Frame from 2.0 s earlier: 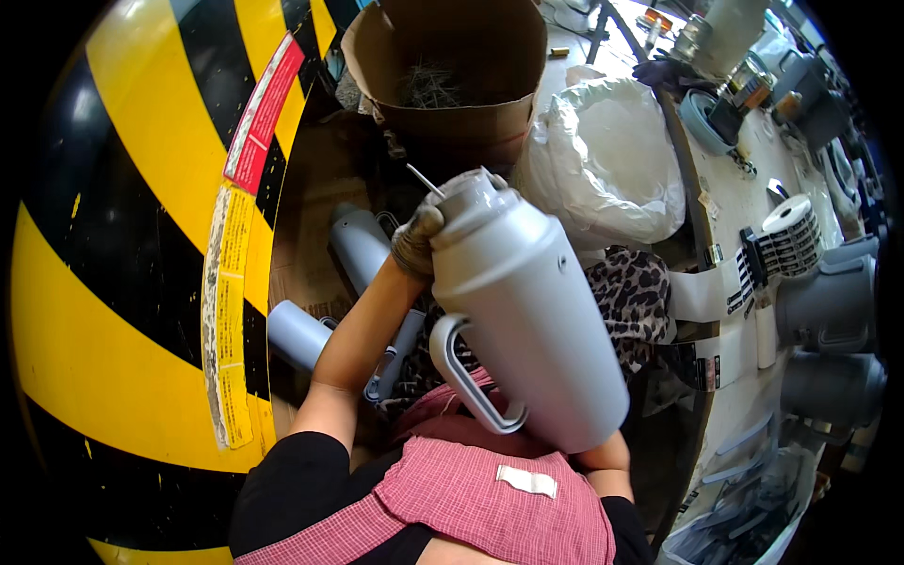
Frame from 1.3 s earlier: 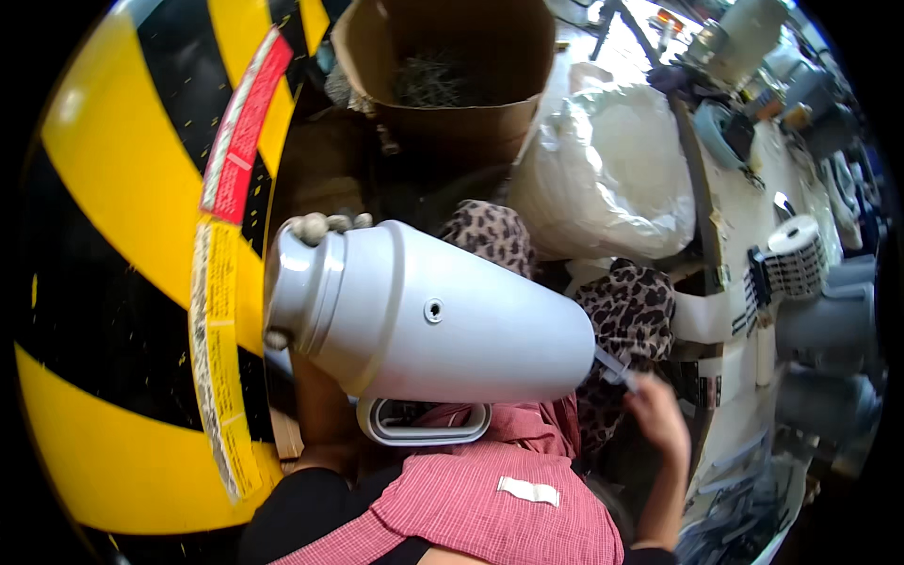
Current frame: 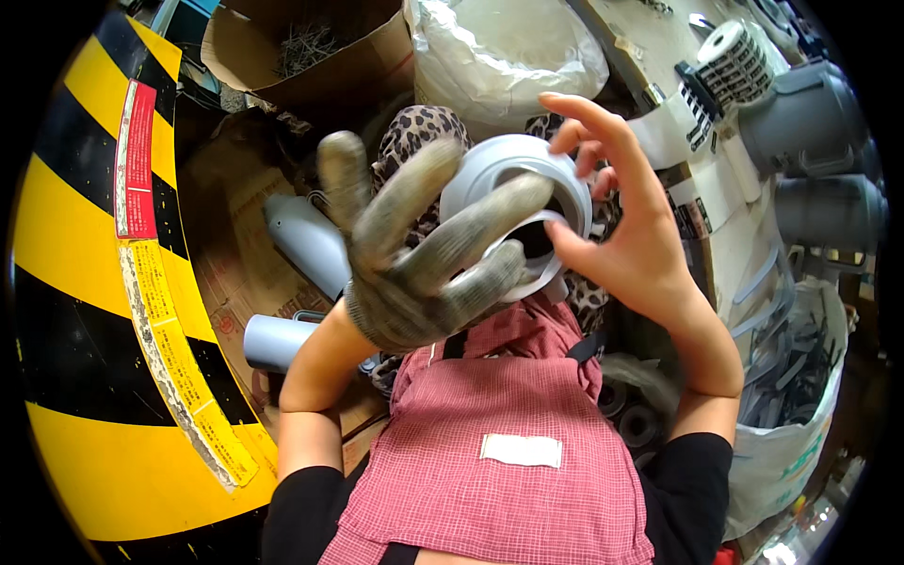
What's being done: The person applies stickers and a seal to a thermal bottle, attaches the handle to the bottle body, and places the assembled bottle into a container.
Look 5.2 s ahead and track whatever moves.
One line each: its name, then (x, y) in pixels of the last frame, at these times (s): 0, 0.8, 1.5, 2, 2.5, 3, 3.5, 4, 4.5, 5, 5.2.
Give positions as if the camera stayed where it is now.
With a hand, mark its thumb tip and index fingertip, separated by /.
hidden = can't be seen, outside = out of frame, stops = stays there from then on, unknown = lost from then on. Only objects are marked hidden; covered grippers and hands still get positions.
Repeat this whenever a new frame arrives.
grey thermal bottle body: (517, 212) (532, 196) (487, 162) (514, 195) (515, 192) (519, 212) (513, 213) (513, 217) (519, 201) (527, 199) (536, 204)
translucent white seal ring: (525, 223) (537, 194) hidden hidden hidden hidden hidden hidden hidden hidden hidden
pink and black label sticker: hidden hidden hidden (703, 199) (701, 194) (688, 210) (533, 298) (518, 296) (518, 299) (527, 303) (590, 291)
left hand: (517, 251)/(518, 235) (544, 235)/(519, 165) (389, 143)/(365, 123) (505, 39)/(511, 56) (465, 63)/(470, 58) (457, 252)/(458, 235) (487, 296)/(499, 265) (489, 304)/(518, 299) (521, 316)/(546, 306) (502, 63)/(508, 52) (523, 67)/(526, 56)
right hand: (566, 216)/(547, 137) (559, 212)/(562, 203) (724, 150)/(719, 140) (703, 197)/(714, 192) (709, 196)/(715, 191) (701, 206)/(704, 202) (552, 287)/(555, 264) (535, 286)/(544, 273) (590, 237)/(593, 230) (692, 117)/(697, 109) (700, 117)/(702, 112)

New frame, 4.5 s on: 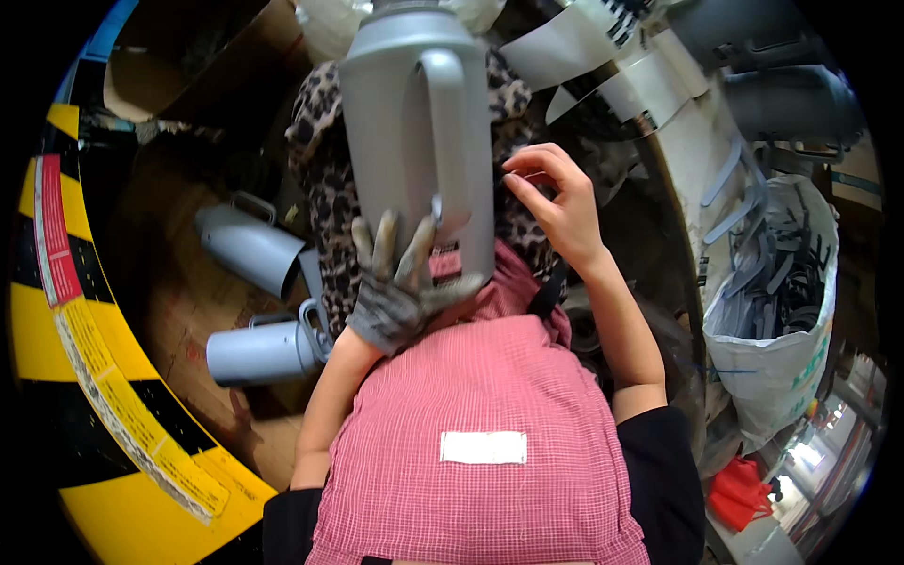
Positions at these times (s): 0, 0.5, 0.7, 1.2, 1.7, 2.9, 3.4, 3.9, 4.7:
grey thermal bottle body: (420, 148) (431, 143) (423, 148) (423, 162) (414, 149) (422, 172) (420, 162) (391, 64) (404, 35)
pink and black label sticker: (445, 263) (457, 265) (520, 240) hidden hidden hidden hidden hidden hidden
narrow black and gold sticker: hidden (634, 30) (636, 27) (593, 53) (427, 98) (420, 83) (370, 104) (234, 94) (249, 125)
round grey base cap: hidden hidden hidden hidden hidden hidden hidden (543, 410) (588, 308)
left hand: (456, 281)/(478, 265) outside outside outside (406, 88)/(391, 102) (421, 73)/(388, 16) (376, 8)/outside (203, 38)/(223, 13) (276, 110)/(265, 87)
right hand: (517, 170)/(519, 160) (627, 15)/(631, 6) (636, 14)/(639, 9) (612, 64)/(616, 60) (454, 94)/(461, 89) (572, 162)/(572, 155) (545, 384)/(562, 367) (557, 398)/(564, 381) (614, 311)/(618, 279)

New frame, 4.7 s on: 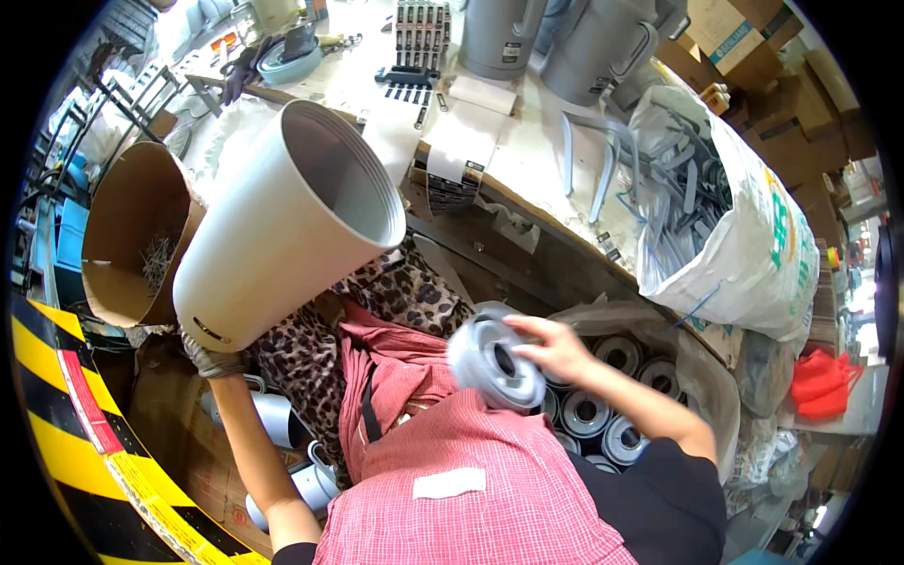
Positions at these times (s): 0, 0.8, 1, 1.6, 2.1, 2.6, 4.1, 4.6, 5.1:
grey thermal bottle body: (282, 229) (383, 279) (383, 299) (267, 363) (252, 359) (285, 389) (435, 372) (386, 191) (578, 18)
narrow black and gold sticker: (210, 331) (288, 374) (286, 395) hidden hidden hidden hidden (264, 141) hidden
round grey base cap: (497, 362) (523, 237) (470, 284) (389, 343) (351, 295) hidden hidden (417, 385) (493, 64)
grey U-shaped carry handle: (599, 130) (599, 130) (599, 130) (582, 130) (646, 37) (242, 159) (284, 209) (415, 323) (630, 44)
left hand: (224, 315)/(210, 301) (255, 337)/(249, 319) (251, 348)/(249, 335) (141, 368)/(132, 331) (171, 407)/(155, 389) (295, 484)/(209, 439) (278, 454)/(262, 421) (222, 296)/(214, 266) (238, 347)/(237, 338)
right hand: (527, 350)/(517, 324) (579, 335)/(565, 258) (537, 373)/(516, 292) (586, 125)/(581, 110) (643, 104)/(676, 90) (341, 211)/(313, 149) (396, 381)/(361, 306) (406, 131)/(374, 136) (590, 36)/(602, 36)

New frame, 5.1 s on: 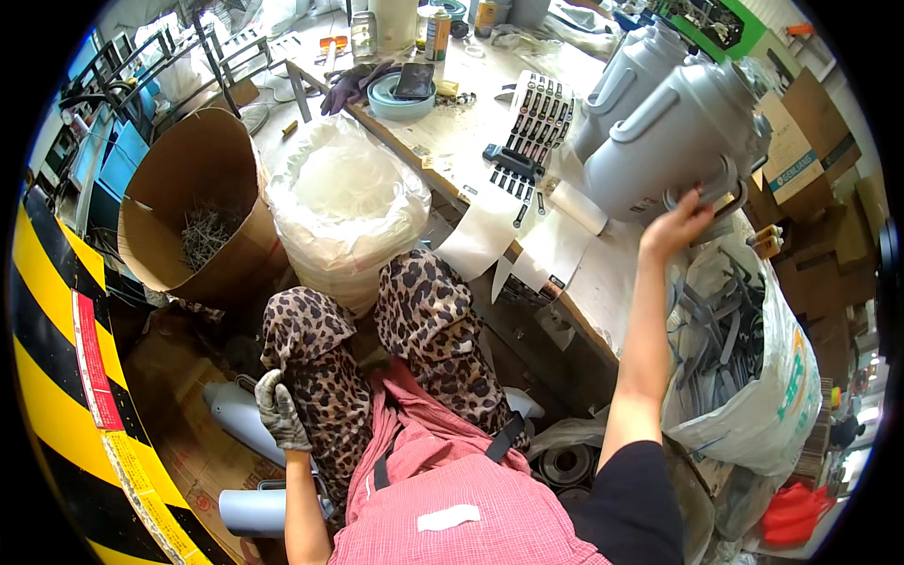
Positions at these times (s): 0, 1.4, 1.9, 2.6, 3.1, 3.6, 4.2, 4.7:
grey thermal bottle body: (675, 141) (610, 122) stops
grey thermal bottle body: hidden (235, 416) (466, 386) (356, 409) (122, 199) (188, 339) (350, 395) (329, 436)
translucent white seal ring: hidden hidden hidden hidden hidden hidden (350, 209) (329, 387)
left hand: (282, 381)/(281, 371) (285, 469)/(251, 464) (373, 362)/(340, 324) (316, 360)/(313, 277) (129, 198)/(92, 182) (118, 391)/(99, 347) (383, 447)/(361, 401) (311, 391)/(287, 359)
right hand: (698, 189)/(705, 186) (325, 375)/(302, 375) (384, 291)/(374, 258) (302, 362)/(326, 345) (322, 209)/(311, 201) (355, 226)/(363, 219) (355, 204)/(357, 197) (334, 372)/(329, 351)

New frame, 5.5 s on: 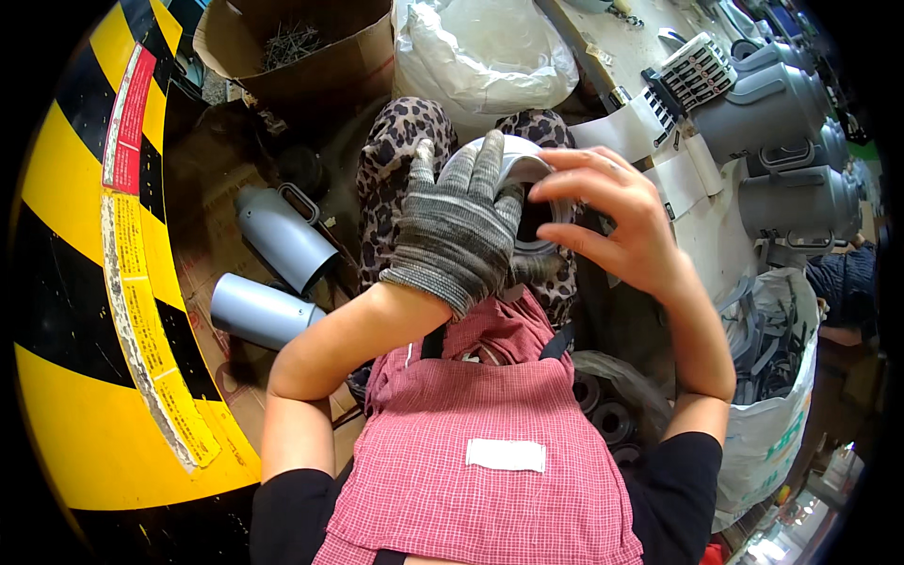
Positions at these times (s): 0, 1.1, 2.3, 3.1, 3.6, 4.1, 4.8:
grey thermal bottle body: (506, 198) (536, 214) (505, 190) (491, 197) (491, 197) (479, 213) (482, 222)
translucent white seal ring: (525, 205) (550, 222) hidden hidden hidden hidden hidden
pink and black label sticker: hidden hidden (671, 205) (667, 203) (670, 210) (533, 298) (496, 292)
left hand: (548, 248)/(519, 165) (538, 255)/(562, 211) (504, 60)/(499, 59) (404, 163)/(417, 159) (403, 173)/(414, 167) (476, 336)/(469, 266) (467, 307)/(492, 297)
right hand: (551, 220)/(549, 190) (560, 175)/(575, 156) (682, 203)/(687, 199) (677, 202)/(687, 200) (679, 208)/(684, 206) (552, 287)/(553, 255) (508, 285)/(523, 264)

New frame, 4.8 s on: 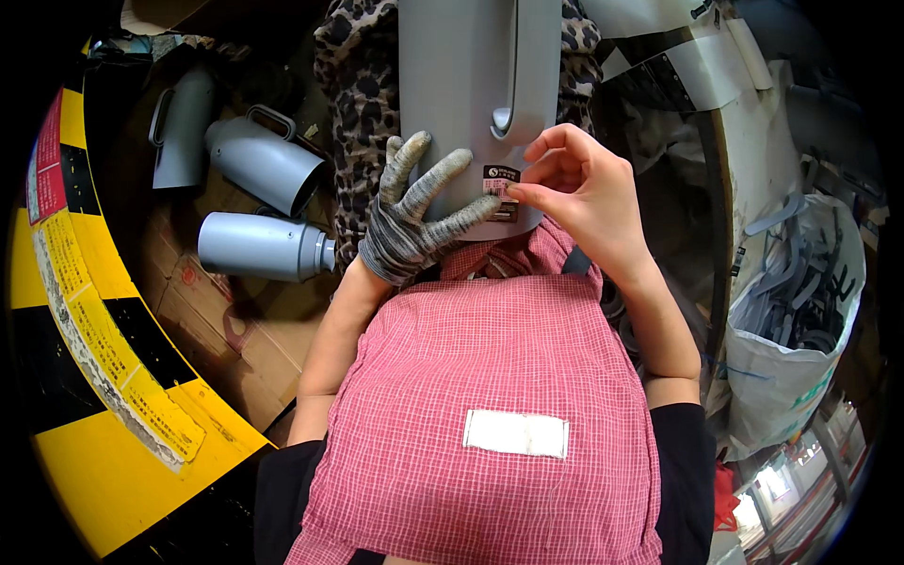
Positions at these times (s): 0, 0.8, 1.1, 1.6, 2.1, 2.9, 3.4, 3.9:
grey thermal bottle body: (477, 96) (462, 73) (461, 56) (480, 67) (473, 63) (481, 66) (449, 70) (476, 22)
narrow black and gold sticker: hidden outside outside (675, 14) outside outside outside outside
left hand: (466, 214)/(495, 201) outside outside outside outside outside outside unknown
right hand: (515, 185)/(535, 153) outside outside (701, 19)/(701, 18) outside outside (645, 275)/(646, 268) (620, 311)/(625, 285)

